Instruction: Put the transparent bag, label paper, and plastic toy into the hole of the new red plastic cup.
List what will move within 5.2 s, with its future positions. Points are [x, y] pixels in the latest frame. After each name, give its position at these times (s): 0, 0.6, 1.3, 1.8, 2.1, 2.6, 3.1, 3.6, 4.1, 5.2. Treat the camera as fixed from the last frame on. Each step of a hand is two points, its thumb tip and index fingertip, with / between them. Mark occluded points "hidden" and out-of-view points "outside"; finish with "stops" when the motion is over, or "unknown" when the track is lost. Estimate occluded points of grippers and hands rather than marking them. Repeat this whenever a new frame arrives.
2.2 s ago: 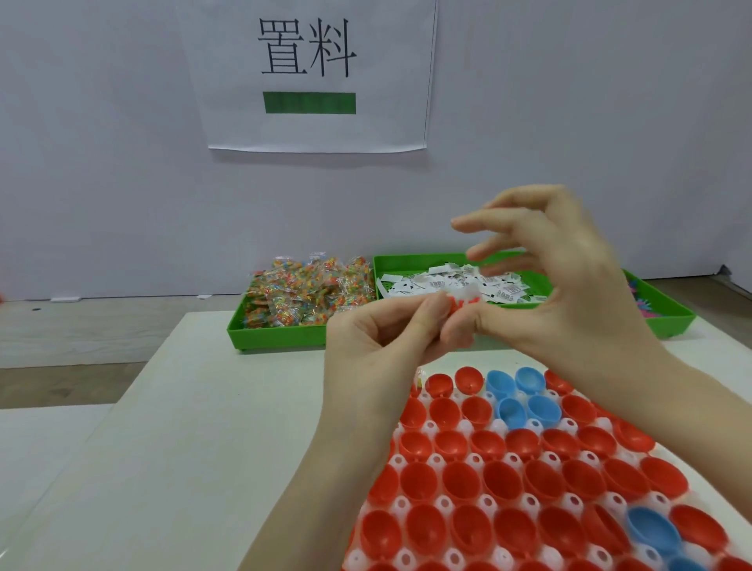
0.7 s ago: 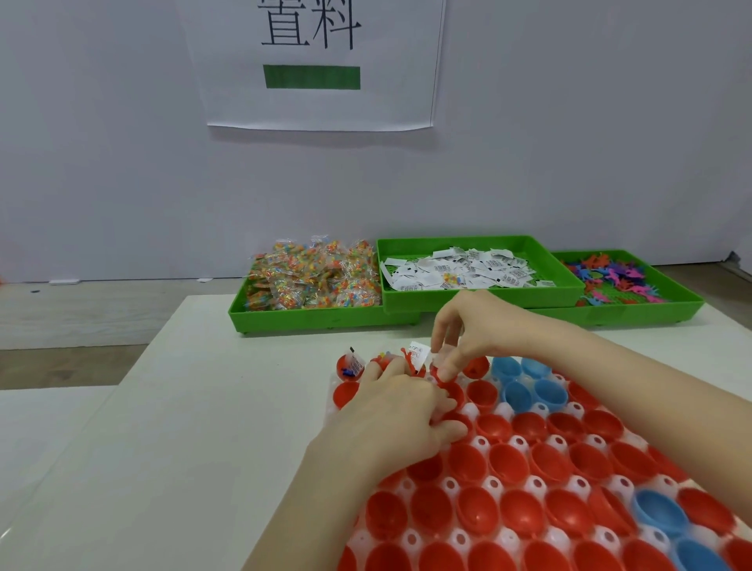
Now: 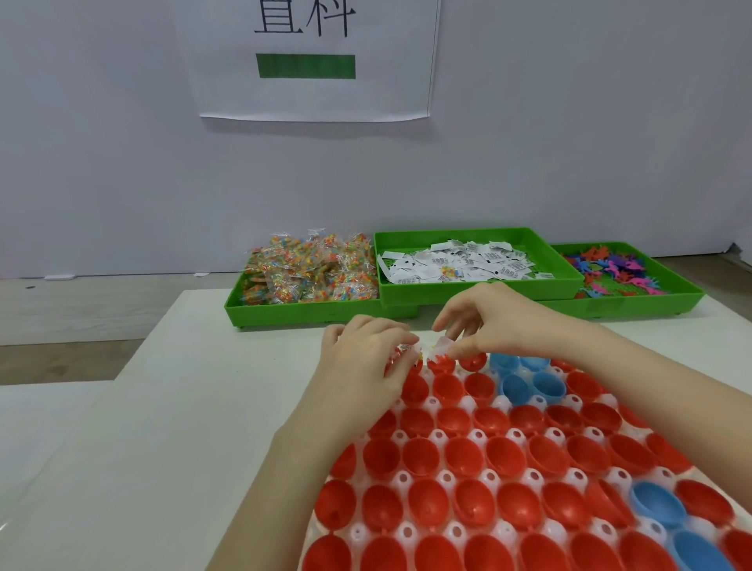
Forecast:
transparent bag of colorful bits: hidden hidden [303, 287] [294, 277] [301, 279] [319, 265] [423, 269] [410, 267] [466, 271] hidden
white label paper: hidden hidden hidden hidden hidden hidden [491, 233] [488, 242] [482, 257] [487, 277]
left hand: [420, 338]/[425, 326] [343, 281]/[358, 277] [309, 289]/[295, 285] [302, 266]/[296, 262] [295, 276]/[290, 268] [322, 252]/[314, 242] [427, 267]/[436, 241] [420, 267]/[427, 241] [463, 250]/[488, 246] [486, 271]/[513, 260]
right hand: [443, 356]/[428, 334] [429, 352]/[428, 318] [591, 294]/[602, 297] [610, 282]/[595, 280] [575, 231]/[555, 228] [482, 273]/[500, 270] [472, 213]/[481, 221] [492, 234]/[525, 210] [457, 240]/[455, 250] [518, 211]/[516, 159]

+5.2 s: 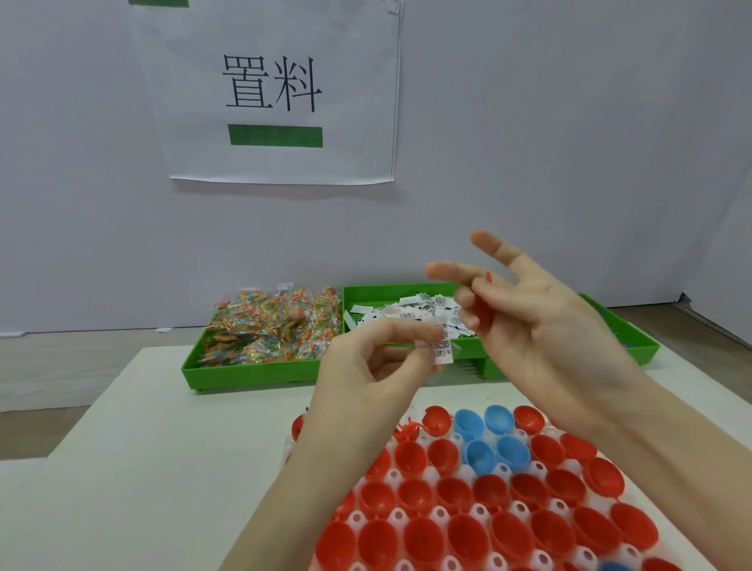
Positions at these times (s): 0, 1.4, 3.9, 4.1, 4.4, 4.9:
white label paper: [436, 351] [431, 329] [443, 420] [440, 418] [441, 419] [442, 410]
red plastic toy: [484, 304] [437, 344] [437, 423] stops
left hand: [437, 343]/[459, 336] [435, 348]/[413, 284] unknown
right hand: [466, 283]/[460, 236] [423, 341]/[403, 328] [432, 394]/[414, 386] [426, 396]/[411, 381] [423, 400]/[418, 396] [425, 405]/[410, 372]

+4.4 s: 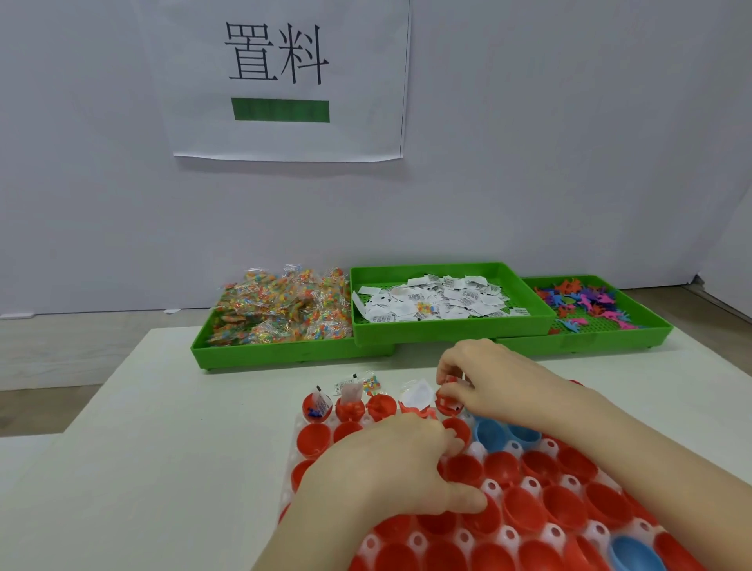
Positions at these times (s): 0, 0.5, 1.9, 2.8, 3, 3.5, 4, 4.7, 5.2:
white label paper: [417, 394] [417, 394] [417, 394] [417, 394] [406, 376] [380, 333] [373, 299] [387, 333] [389, 320]
transparent bag of colorful bits: [371, 385] [371, 385] [360, 378] [395, 372] [392, 373] [376, 358] [376, 330] [383, 353] [383, 339]
left hand: [481, 495]/[452, 449] [483, 490]/[453, 446] [288, 355]/[298, 358] [314, 359]/[322, 362] [313, 358]/[321, 362] [325, 326]/[338, 333] [373, 310]/[387, 307] [389, 326]/[407, 332] [367, 328]/[394, 325]
right hand: [433, 379]/[427, 376] [435, 384]/[420, 352] [359, 378]/[344, 376] [375, 394]/[395, 382] [378, 397]/[399, 376] [365, 358]/[395, 354] [377, 309]/[383, 321] [369, 319]/[366, 304] [387, 314]/[377, 298]

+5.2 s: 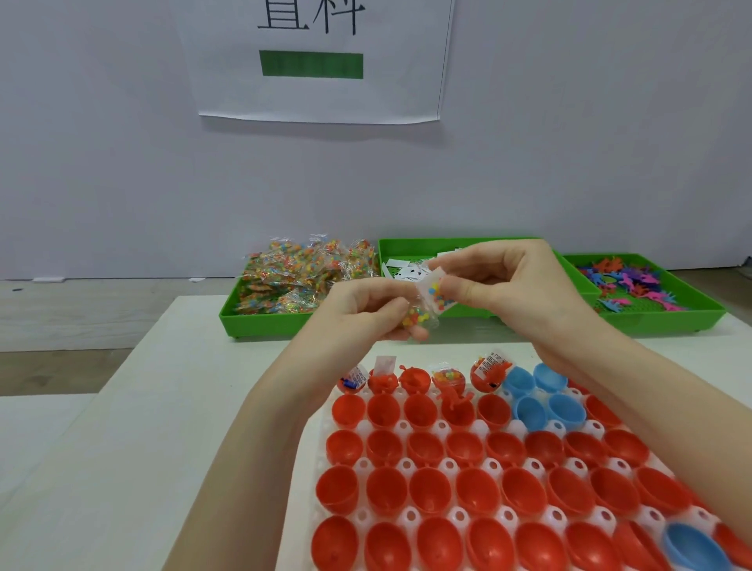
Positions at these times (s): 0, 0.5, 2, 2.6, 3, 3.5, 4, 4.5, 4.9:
white label paper: [435, 288] [432, 354] hidden hidden hidden hidden hidden hidden hidden
transparent bag of colorful bits: [422, 311] [432, 356] hidden [417, 373] stops
transparent bag of colorful bits: hidden hidden hidden hidden hidden hidden [392, 327] [417, 309] hidden
white label paper: hidden hidden hidden hidden hidden hidden hidden [448, 287] [457, 299]
left hand: [407, 297]/[438, 294] [386, 333]/[399, 356] [431, 385]/[415, 351] [436, 385]/[415, 342] [433, 350]/[416, 328] [407, 313]/[415, 308] [382, 310]/[410, 290] [408, 294]/[419, 282] [466, 304]/[482, 271]
right hand: [429, 283]/[421, 265] [414, 344]/[414, 346] [418, 346]/[387, 345] [442, 360]/[424, 357] [451, 363]/[434, 369] [455, 359]/[441, 361] [453, 367]/[450, 357] [443, 273]/[434, 259] [452, 289]/[444, 266]

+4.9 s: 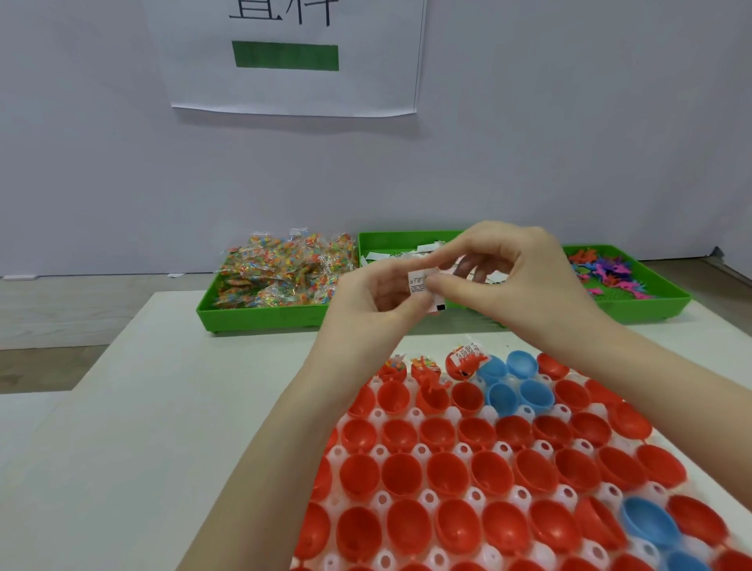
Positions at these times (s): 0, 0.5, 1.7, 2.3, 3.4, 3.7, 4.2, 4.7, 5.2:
transparent bag of colorful bits: hidden hidden [369, 344] [358, 355] hidden hidden hidden hidden hidden
white label paper: [427, 288] [446, 300] [377, 324] [358, 339] [428, 358] [423, 361] [422, 357] [422, 359] hidden
left hand: [436, 293]/[450, 260] [450, 306]/[428, 263] [356, 358]/[363, 336] [366, 364]/[363, 367] [374, 342]/[371, 359] [371, 342]/[353, 371] stops
right hand: [421, 278]/[413, 256] [432, 289]/[416, 273] [363, 314]/[351, 315] [347, 325]/[347, 330] [413, 361]/[407, 351] [410, 364]/[400, 349] [414, 368]/[406, 356] [412, 369]/[403, 350] [406, 389]/[405, 375]

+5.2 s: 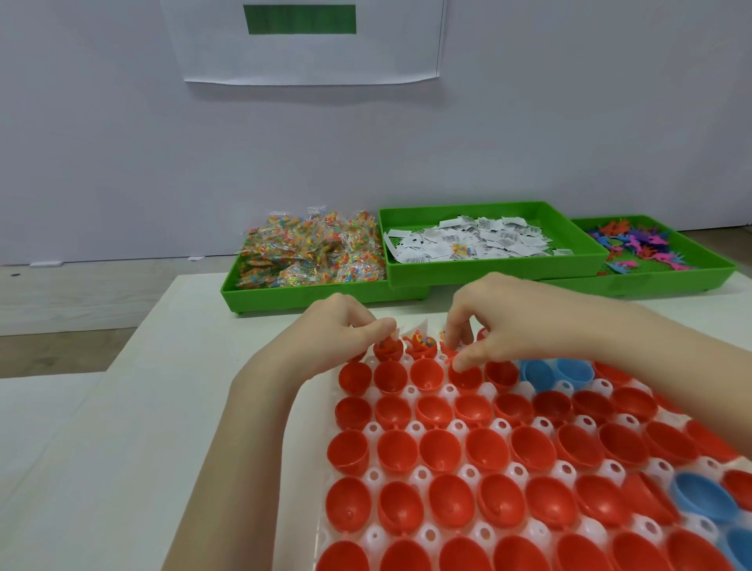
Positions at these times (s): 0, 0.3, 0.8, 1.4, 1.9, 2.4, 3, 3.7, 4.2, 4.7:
red plastic toy: [461, 351] [460, 344] [460, 329] [462, 327] [456, 346] stops
red plastic cup: [465, 376] [463, 359] [463, 351] [465, 375] stops
left hand: [396, 315]/[380, 344] [401, 319]/[395, 346] [405, 322]/[401, 338] [401, 295]/[399, 308] [406, 278]/[407, 280] [380, 262]/[381, 270] [380, 262]/[382, 272] [451, 322]/[448, 295] [449, 325]/[461, 327] [438, 323]/[464, 319]
right hand: [439, 366]/[437, 353] [449, 342]/[451, 339] [451, 337]/[452, 331] [453, 335]/[459, 334] [437, 319]/[433, 323] [438, 335]/[431, 322] [438, 306]/[439, 314] [449, 331]/[435, 318] [450, 293]/[440, 297] [454, 331]/[476, 320]

